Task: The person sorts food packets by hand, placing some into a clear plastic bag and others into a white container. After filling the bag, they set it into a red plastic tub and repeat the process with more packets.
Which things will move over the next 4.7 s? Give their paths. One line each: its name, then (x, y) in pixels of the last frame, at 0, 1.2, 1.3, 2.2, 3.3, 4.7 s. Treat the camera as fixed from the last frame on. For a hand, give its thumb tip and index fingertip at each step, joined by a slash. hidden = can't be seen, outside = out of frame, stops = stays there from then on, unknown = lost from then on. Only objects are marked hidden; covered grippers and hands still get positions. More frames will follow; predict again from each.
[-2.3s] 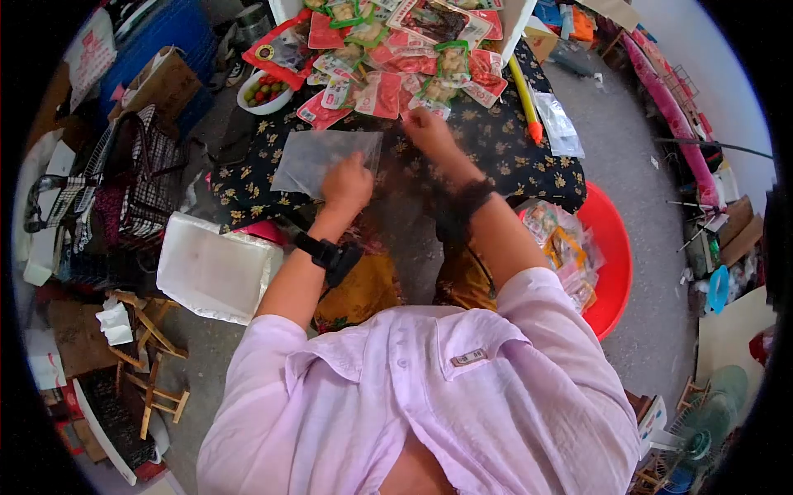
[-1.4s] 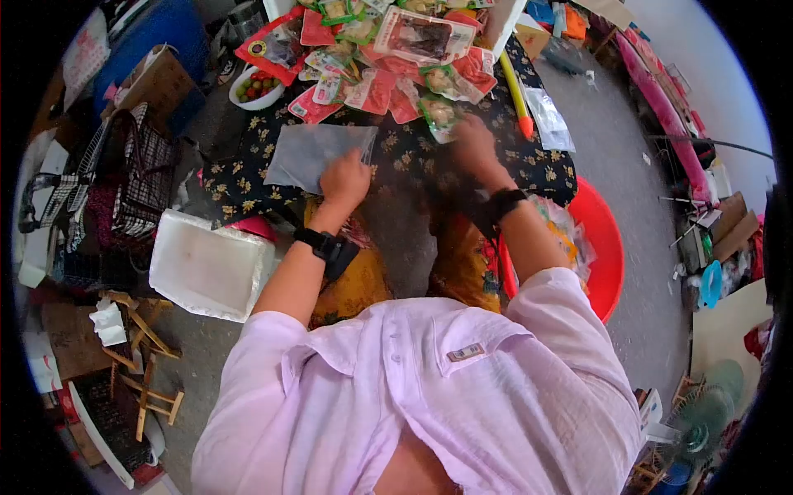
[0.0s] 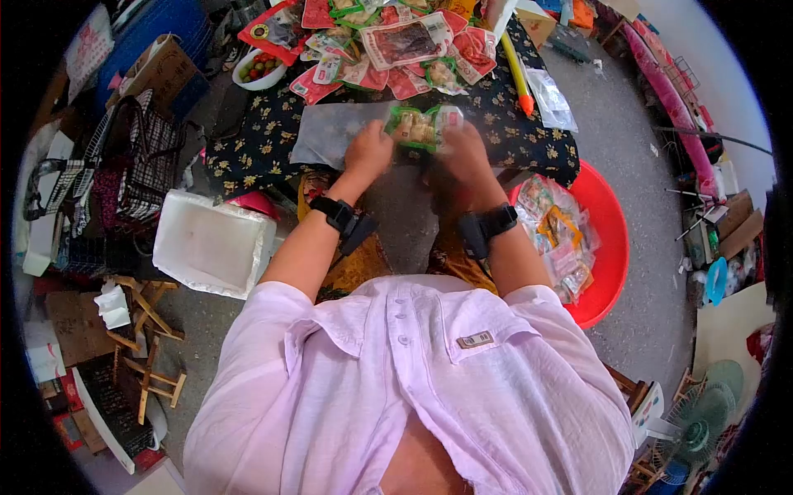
clear plastic bag: (335, 134) (353, 116) (350, 115) (353, 118) (361, 120) (361, 120)
green-edged snack packet: (421, 127) (363, 112) stops
small green snack packet: (442, 77) (442, 77) (442, 77) (453, 81) (455, 98) (455, 102)
green-edged snack packet: (332, 45) (332, 45) (332, 45) (332, 45) (332, 45) (346, 69)
left hand: (385, 134)/(378, 124) (393, 134)/(393, 122) (388, 134)/(389, 123) (386, 146)/(385, 139) (340, 61)/(338, 64) (314, 45)/(317, 46)
right hand: (445, 132)/(442, 121) (386, 128)/(382, 131) (389, 137)/(390, 133) (465, 97)/(463, 97) (466, 125)/(462, 115) (464, 131)/(468, 112)

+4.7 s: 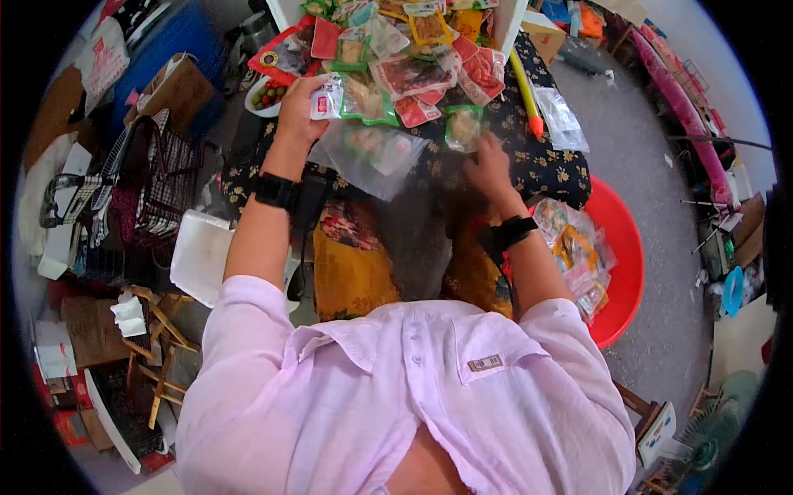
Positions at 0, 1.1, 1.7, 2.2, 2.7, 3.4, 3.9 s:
green-edged snack packet: (353, 100) (427, 214) (442, 213) (427, 213) (439, 216) (440, 211) (447, 178)
left hand: (320, 78)/(323, 78) (411, 210)/(399, 189) (402, 193)/(390, 170) (408, 199)/(416, 192) (424, 206)/(416, 181) (385, 199)/(384, 161) (393, 197)/(386, 163)
right hand: (473, 158)/(476, 138) (455, 205)/(444, 192) (473, 210)/(469, 201) (455, 227)/(449, 216) (462, 214)/(453, 207) (465, 217)/(466, 210) (473, 186)/(472, 177)

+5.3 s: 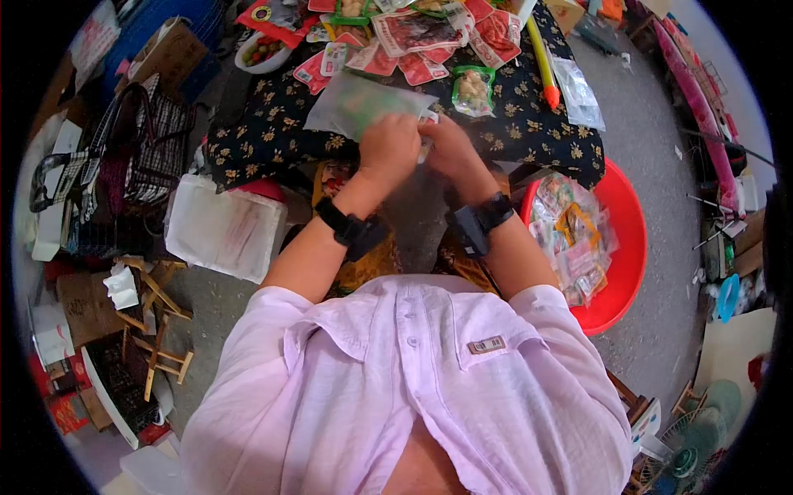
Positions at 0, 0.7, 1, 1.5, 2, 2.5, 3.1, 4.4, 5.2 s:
clear plastic bag: (365, 110) (366, 114) (370, 117) (400, 145) (599, 232) (575, 275) hidden hidden hidden
green-edged snack packet: (384, 114) (358, 116) (359, 117) (393, 146) (586, 222) hidden hidden hidden hidden
left hand: (414, 130)/(408, 129) (411, 149)/(406, 141) (399, 158)/(399, 143) (425, 208)/(432, 190) (374, 207)/(370, 190) (360, 207)/(359, 191) (333, 200)/(325, 186) (215, 238)/(210, 241) (206, 231)/(206, 235)
right hand: (419, 129)/(414, 122) (402, 134)/(397, 126) (421, 150)/(418, 152) (418, 148)/(414, 151) (608, 232)/(601, 225) (590, 286)/(587, 284) (548, 236)/(544, 233) (512, 187)/(512, 182) (508, 187)/(507, 180)

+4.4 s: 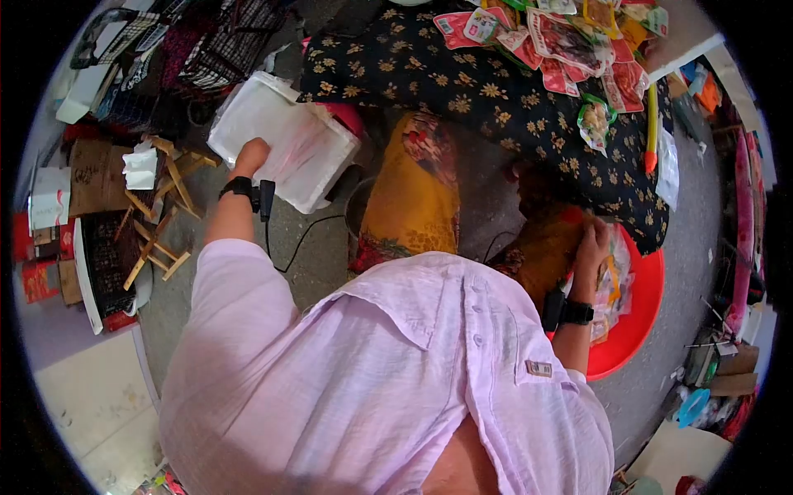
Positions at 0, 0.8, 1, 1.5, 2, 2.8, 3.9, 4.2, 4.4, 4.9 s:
clear plastic bag: hidden hidden hidden (390, 133) (465, 183) (458, 173) (505, 194) (535, 172) (526, 129) (470, 79)
left hand: (270, 147)/(262, 148) (265, 137)/(262, 140) (250, 126)/(252, 129) (403, 152)/(401, 154) (456, 230)/(462, 191) (426, 174)/(415, 176) (500, 210)/(498, 213) (499, 189)/(502, 176) (492, 174)/(504, 156) (491, 111)/(489, 103)
right hand: (589, 223)/(590, 218) (590, 223)/(590, 217) (590, 224)/(591, 218) (538, 191)/(534, 182) (511, 190)/(501, 190) (532, 188)/(534, 180) (530, 198)/(519, 201) (523, 196)/(517, 186) (513, 173)/(507, 159) (576, 140)/(596, 119)

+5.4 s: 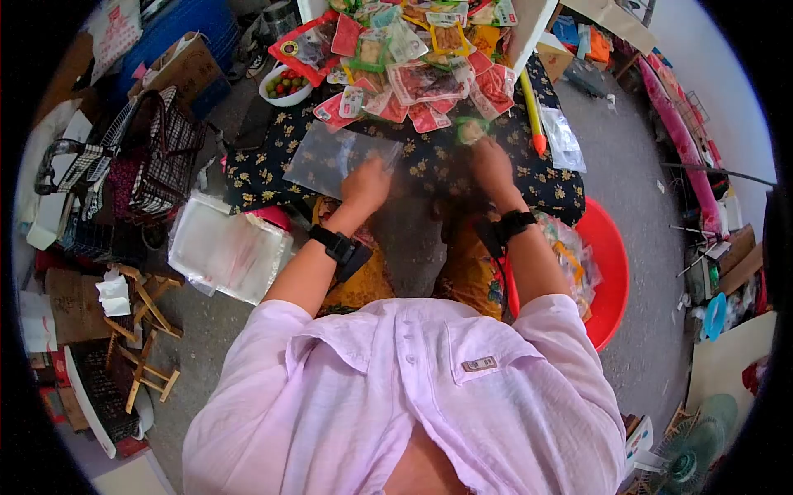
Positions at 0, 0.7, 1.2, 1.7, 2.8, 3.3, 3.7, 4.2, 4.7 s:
clear plastic bag: (339, 161) (335, 158) (337, 159) (348, 162) (365, 159) stops
flat red snack packet: (387, 105) (385, 104) (427, 103) (437, 161) (366, 151) stops
flat red snack packet: (331, 111) (331, 111) (331, 111) (331, 111) (331, 111) (334, 108) (333, 60) (413, 135) (449, 186)
left hand: (383, 172)/(378, 166) (382, 178)/(378, 174) (387, 175)/(381, 167) (393, 163)/(390, 154) (377, 140)/(374, 130) (328, 105)/(321, 101) (321, 71)/(316, 68) (389, 164)/(382, 158) (411, 196)/(408, 193)
right hand: (479, 153)/(477, 148) (396, 123)/(399, 108) (445, 112)/(441, 108) (467, 167)/(461, 160) (429, 153)/(429, 145) (430, 155)/(429, 148) (430, 156)/(431, 148) (435, 168)/(431, 161) (478, 178)/(470, 173)

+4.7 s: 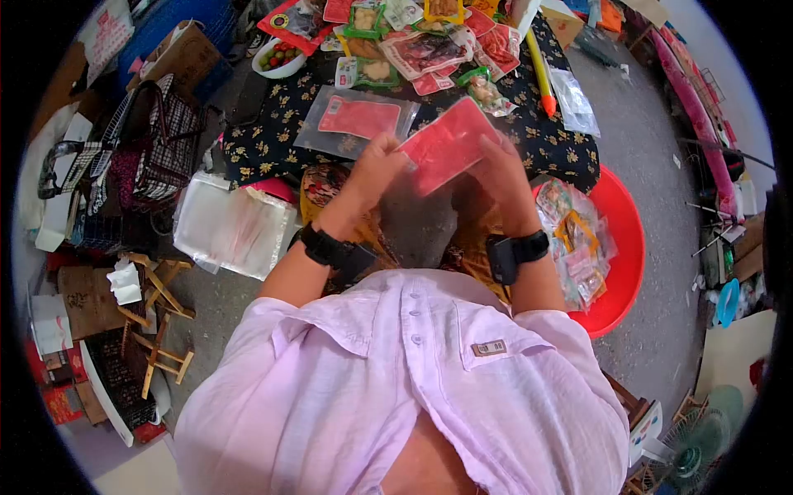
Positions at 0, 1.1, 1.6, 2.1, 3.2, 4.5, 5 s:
clear plastic bag: (354, 124) (353, 124) (354, 123) (356, 127) (365, 124) (591, 248) hidden
flat red snack packet: (359, 116) (357, 115) (348, 115) (352, 117) (354, 135) (589, 250) hidden
flat red snack packet: (449, 145) (436, 137) (413, 126) (348, 134) (351, 145) (584, 256) hidden
left hand: (407, 157)/(404, 153) (393, 131)/(391, 134) (401, 130)/(395, 130) (396, 146)/(393, 145) (333, 116)/(340, 108) (368, 203)/(370, 200) (355, 192)/(357, 189)
right hand: (480, 136)/(471, 131) (458, 143)/(454, 133) (422, 131)/(416, 123) (399, 147)/(396, 146) (447, 148)/(459, 115) (603, 249)/(604, 249) (565, 216)/(565, 215)

